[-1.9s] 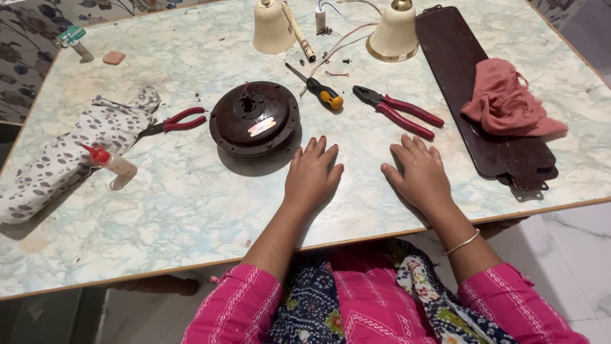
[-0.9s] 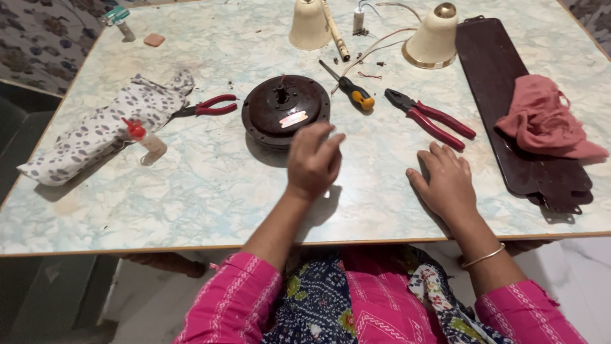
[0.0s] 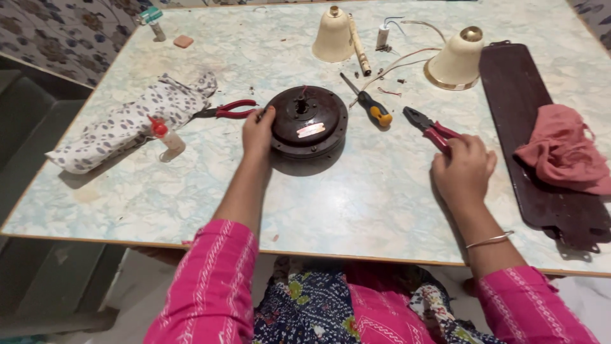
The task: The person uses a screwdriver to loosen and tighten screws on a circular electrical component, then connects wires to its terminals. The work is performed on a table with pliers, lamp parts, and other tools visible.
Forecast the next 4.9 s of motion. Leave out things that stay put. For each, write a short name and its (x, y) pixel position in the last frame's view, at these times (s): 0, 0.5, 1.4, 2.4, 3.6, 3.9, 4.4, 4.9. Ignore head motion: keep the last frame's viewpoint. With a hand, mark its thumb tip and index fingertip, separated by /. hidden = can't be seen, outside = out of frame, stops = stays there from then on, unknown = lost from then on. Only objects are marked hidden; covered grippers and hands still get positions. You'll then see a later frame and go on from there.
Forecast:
black and yellow screwdriver: (368, 101) (368, 101) (374, 101) (425, 61) (371, 84) (367, 86) stops
left hand: (271, 107)/(266, 109) (282, 106)/(285, 103) (283, 115)/(265, 106) (284, 117)/(280, 105) stops
right hand: (438, 158)/(447, 147) (424, 158)/(429, 154) (381, 122)/(389, 118) (457, 13)/(460, 4) (386, 46)/(369, 33) (375, 51)/(363, 34) (375, 48)/(364, 31) (373, 48)/(359, 31)

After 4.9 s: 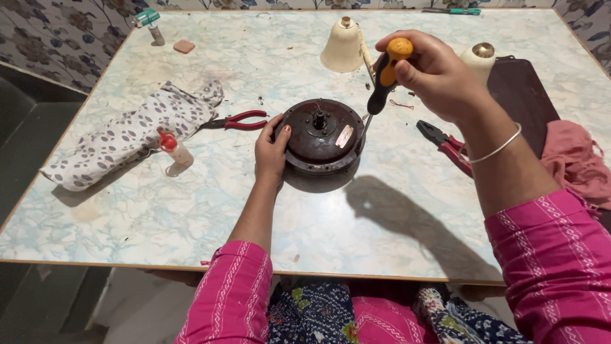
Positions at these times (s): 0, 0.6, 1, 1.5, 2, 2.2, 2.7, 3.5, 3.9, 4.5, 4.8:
black and yellow screwdriver: (378, 99) (381, 97) (379, 96) (377, 97) (379, 99) (377, 101) (376, 102) (372, 101) (373, 100) (366, 106) (363, 120)
left hand: (289, 127)/(284, 115) (288, 124)/(282, 113) (304, 125)/(305, 113) (332, 155)/(335, 147) (338, 161)/(333, 145) (338, 161)/(333, 146) (338, 161)/(334, 146) (337, 159)/(333, 145) (344, 150)/(339, 135) (382, 102)/(382, 90) (301, 124)/(275, 109)
right hand: (397, 68)/(380, 49) (397, 66)/(386, 48) (391, 65)/(386, 41) (390, 68)/(383, 54) (392, 70)/(386, 53) (389, 73)/(384, 54) (387, 75)/(381, 55) (372, 59)/(375, 44) (367, 57)/(396, 54) (369, 67)/(387, 66) (355, 102)/(367, 90)

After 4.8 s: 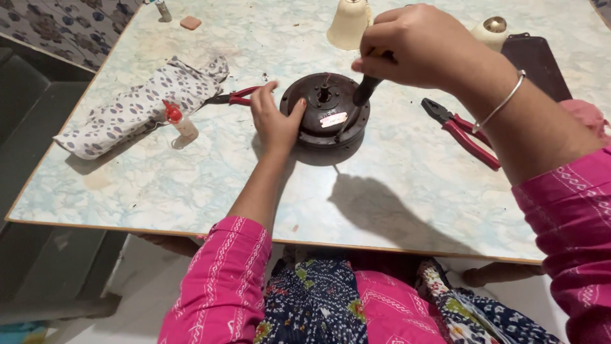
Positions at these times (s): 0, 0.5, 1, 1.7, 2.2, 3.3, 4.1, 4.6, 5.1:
round dark brown fan motor housing: (326, 111) (327, 109) (321, 109) (318, 110) (317, 112) (318, 109) (317, 113) stops
black and yellow screwdriver: (366, 89) (353, 93) (356, 94) (377, 85) (372, 70) (347, 92) (341, 95) (328, 85) (325, 89)
left hand: (306, 98)/(281, 83) (302, 102)/(285, 94) (297, 104)/(276, 98) (299, 109)/(274, 102) (309, 138)/(279, 110) (322, 145)/(271, 103) (325, 132)/(286, 93) (333, 101)/(328, 85) (341, 101)/(330, 90)
right hand: (358, 70)/(371, 57) (362, 86)/(354, 66) (357, 86)/(360, 59) (386, 68)/(390, 49) (390, 56)/(394, 35) (358, 85)/(350, 67) (322, 64)/(352, 44) (319, 67)/(331, 43) (311, 66)/(326, 41)

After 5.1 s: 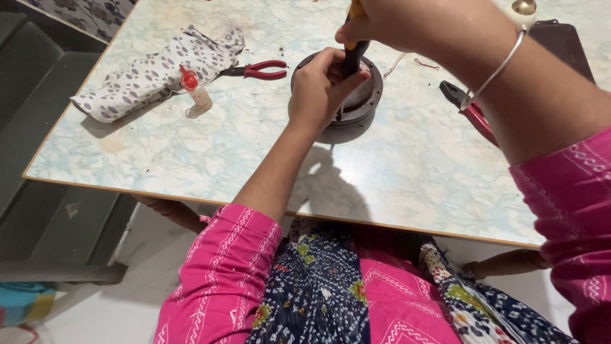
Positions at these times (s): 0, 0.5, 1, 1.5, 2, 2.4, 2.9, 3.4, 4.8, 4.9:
black and yellow screwdriver: (351, 62) (343, 69) (339, 70) (356, 73) (352, 76) (351, 75) hidden hidden hidden (388, 46)
left hand: (366, 77)/(355, 65) (293, 79)/(282, 80) (306, 81)/(307, 100) (310, 83)/(304, 98) (317, 77)/(302, 70) (318, 79)/(293, 71) (323, 78)/(298, 73) (323, 79)/(294, 73) (322, 95)/(283, 92) (317, 91)/(290, 81)
right hand: (340, 35)/(358, 10) (341, 65)/(347, 36) (340, 67)/(341, 34) (355, 66)/(371, 23) (369, 52)/(363, 26) (341, 57)/(353, 37) unknown

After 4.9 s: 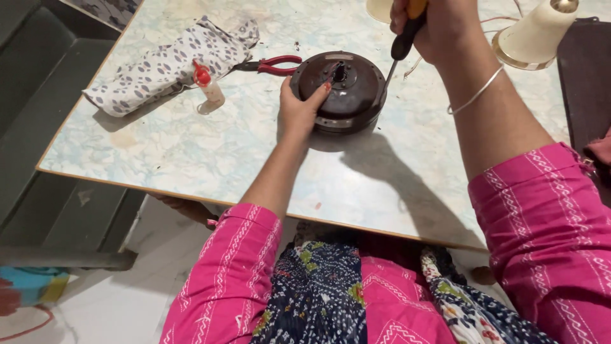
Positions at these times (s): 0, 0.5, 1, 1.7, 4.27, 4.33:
black and yellow screwdriver: (403, 44) (404, 49) (402, 52) (389, 56) hidden (446, 40)
left hand: (327, 87)/(300, 76) (322, 85)/(307, 67) (323, 84)/(304, 67) (323, 84)/(306, 67) (328, 95)/(282, 96) (330, 98)/(283, 97)
right hand: outside outside outside outside/(398, 12) unknown

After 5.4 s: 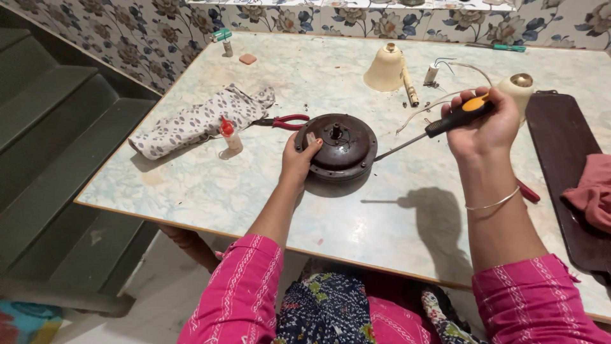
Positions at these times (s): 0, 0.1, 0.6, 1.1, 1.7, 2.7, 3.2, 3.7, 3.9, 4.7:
black and yellow screwdriver: (442, 125) (438, 122) (431, 120) (416, 120) (406, 124) (400, 126) (398, 124) (389, 125) (385, 123) (395, 130)
left hand: (320, 140)/(310, 130) (321, 142)/(309, 131) (333, 152)/(309, 145) (312, 149)/(303, 143) (309, 151)/(301, 142) (306, 151)/(304, 140) (330, 129)/(316, 115) (353, 144)/(333, 121) stops
right hand: (493, 89)/(482, 92) (490, 84)/(479, 87) (473, 68)/(467, 74) (447, 66)/(438, 75) (427, 75)/(419, 84) (408, 81)/(406, 86) (401, 74)/(393, 88) (392, 76)/(381, 91) (388, 77)/(376, 85) (414, 76)/(411, 88)

